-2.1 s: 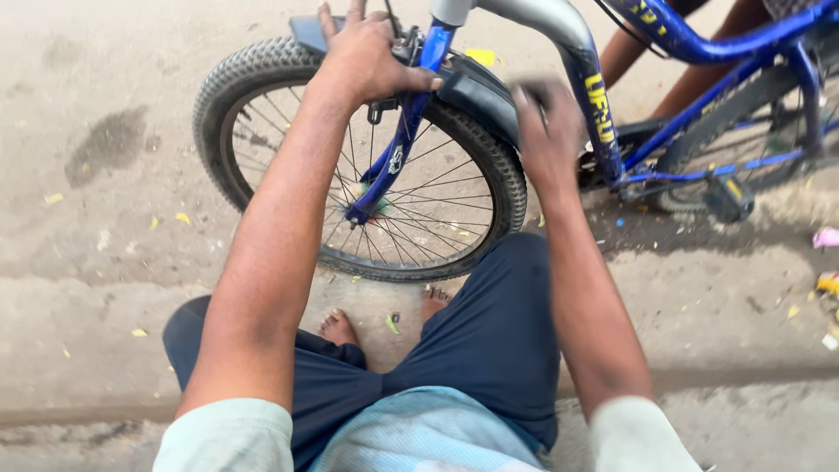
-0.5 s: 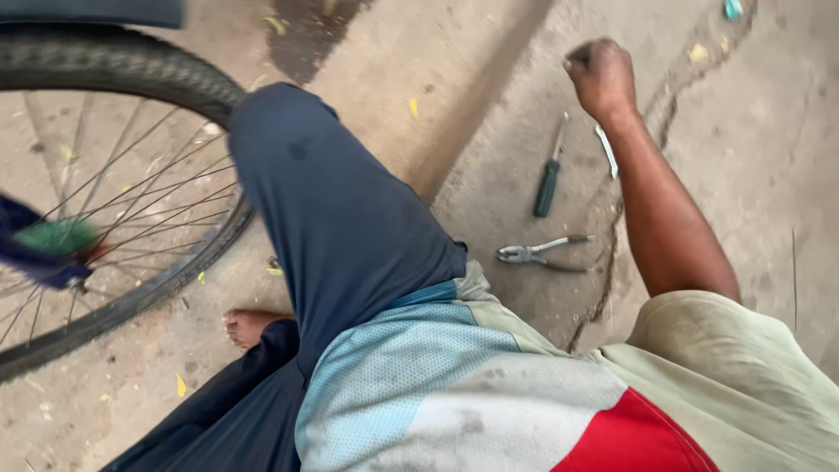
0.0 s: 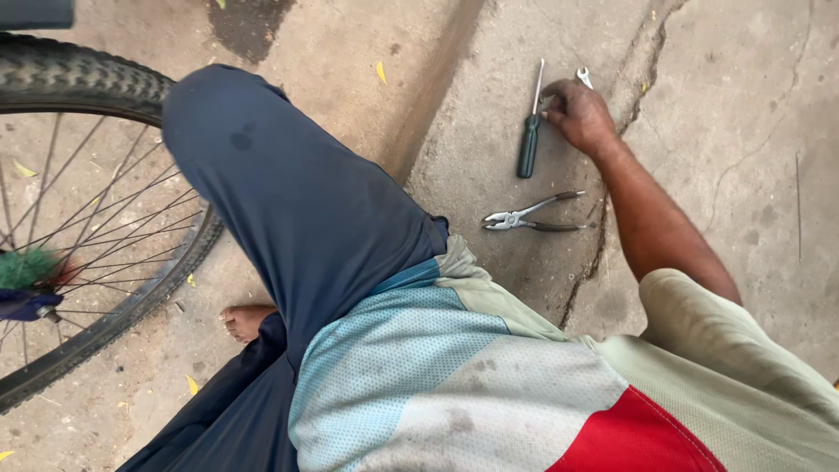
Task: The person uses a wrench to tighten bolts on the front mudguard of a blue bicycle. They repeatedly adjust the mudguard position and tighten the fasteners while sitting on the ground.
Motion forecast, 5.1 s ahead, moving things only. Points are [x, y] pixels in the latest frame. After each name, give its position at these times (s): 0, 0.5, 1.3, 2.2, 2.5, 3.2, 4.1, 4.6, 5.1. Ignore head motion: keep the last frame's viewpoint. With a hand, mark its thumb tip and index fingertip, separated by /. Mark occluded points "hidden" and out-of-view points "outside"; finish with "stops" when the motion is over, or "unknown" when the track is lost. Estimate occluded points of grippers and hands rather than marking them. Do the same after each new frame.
right hand: [548, 113]/[547, 95] [447, 29]/[449, 15] outside outside outside outside outside outside outside

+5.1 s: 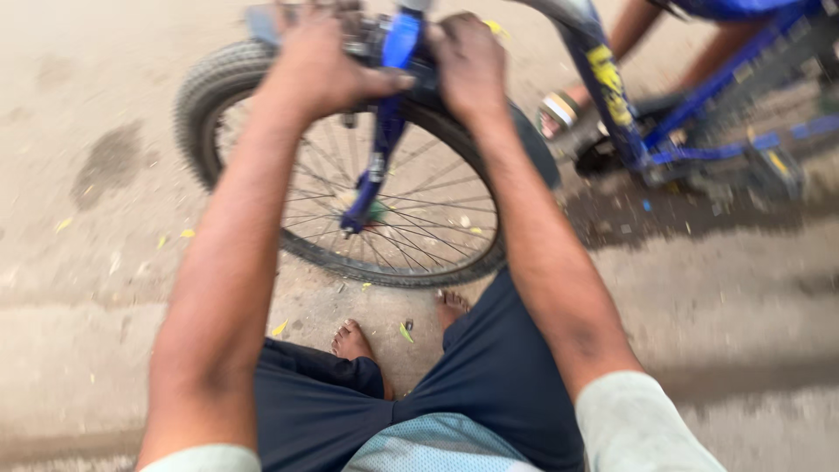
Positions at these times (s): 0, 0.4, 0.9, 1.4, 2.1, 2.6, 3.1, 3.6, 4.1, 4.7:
left hand: [401, 88]/[356, 30] [413, 85]/[360, 22] [417, 82]/[364, 35] [421, 83]/[371, 18] [424, 84]/[365, 23] [420, 84]/[361, 28] [416, 85]/[370, 34] [415, 86]/[372, 36] [405, 93]/[373, 38] [406, 96]/[358, 26]
right hand: [430, 27]/[439, 34] [441, 29]/[444, 29] [438, 37]/[448, 30] [438, 32]/[450, 20] [435, 32]/[446, 25] [445, 30]/[451, 41] [438, 38]/[445, 35] [438, 38]/[449, 33] [432, 39]/[442, 35] [431, 54]/[437, 49]

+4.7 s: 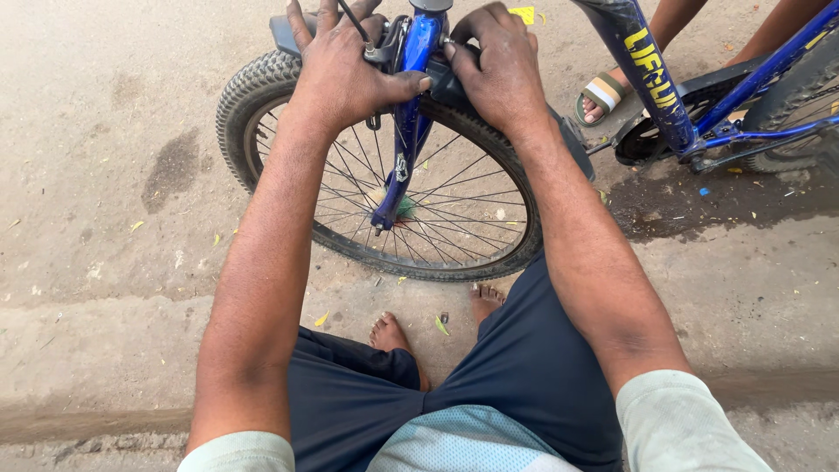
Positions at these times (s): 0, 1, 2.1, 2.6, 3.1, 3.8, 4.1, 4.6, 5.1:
silver open-ended wrench: hidden hidden outside outside outside [757, 277] [482, 192] [482, 155] [523, 151]
black front mudguard: [446, 84] [445, 86] hidden hidden [465, 113] [403, 95] [391, 90] [393, 81] [402, 81]
blue bicycle: [642, 59] [634, 65] hidden hidden [415, 138] [626, 77] [608, 66] [616, 63] [633, 53]
left hand: [426, 91]/[378, 24] [336, 87]/[289, 40] unknown
right hand: [450, 46]/[457, 40] [483, 149]/[480, 51] unknown

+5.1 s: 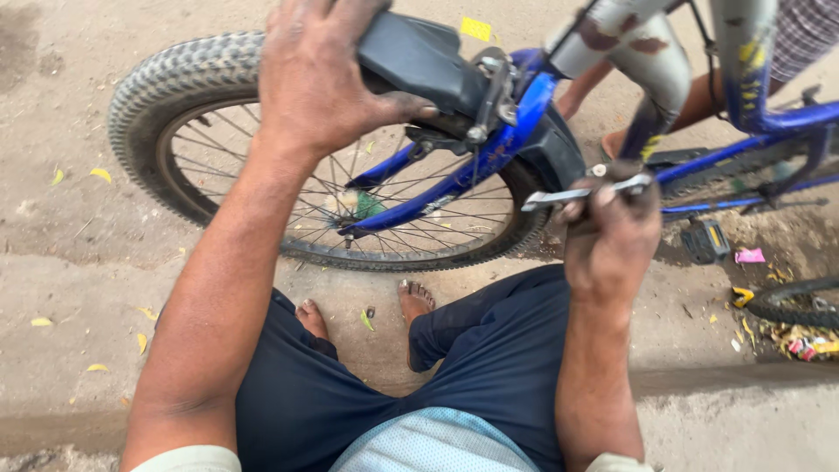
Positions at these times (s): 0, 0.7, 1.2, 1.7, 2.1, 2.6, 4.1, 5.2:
silver open-ended wrench: [586, 193] [550, 134] [605, 226] [530, 243] [556, 142] [601, 113] [536, 143] [552, 139]
blue bicycle: [648, 134] [646, 146] [649, 135] [643, 149] [644, 148] [657, 88] [648, 140] [647, 142]
left hand: [424, 110]/outside [414, 113]/[375, 10] [413, 114]/[375, 11] [408, 111]/[373, 11] [411, 115]/[371, 11] [414, 110]/[378, 10] stops
right hand: [597, 191]/[607, 176] [540, 167]/[531, 162] [593, 194]/[599, 182] [524, 253]/[522, 239] [552, 162]/[562, 129] [604, 110]/[608, 84] [503, 180]/[509, 178] [537, 157]/[541, 153]

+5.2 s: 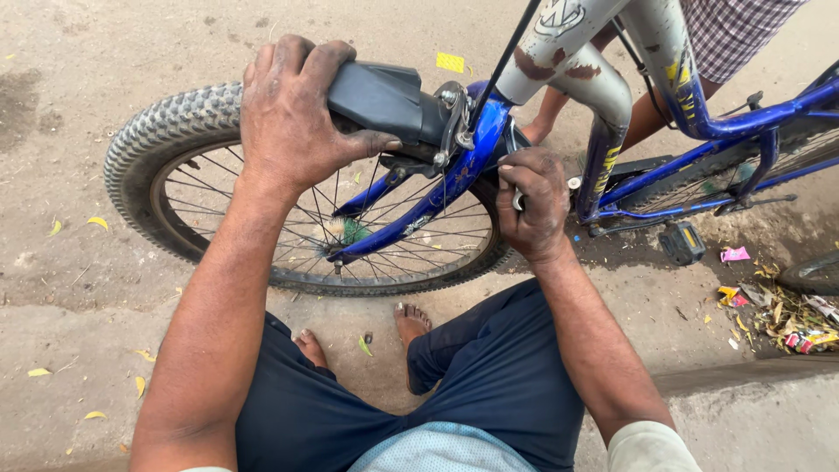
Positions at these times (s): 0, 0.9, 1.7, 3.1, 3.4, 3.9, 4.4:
silver open-ended wrench: [513, 157] [527, 160] [512, 159] [609, 131] [506, 150] [552, 152] [584, 138]
blue bicycle: [603, 155] [605, 159] [601, 160] [599, 128] [602, 160] [607, 133] [612, 112]
right hand: [506, 175]/[507, 171] [531, 172]/[538, 167] [512, 179]/[516, 177] [609, 133]/[620, 125] [498, 180]/[492, 178] [553, 157]/[556, 153] [582, 139]/[590, 134]

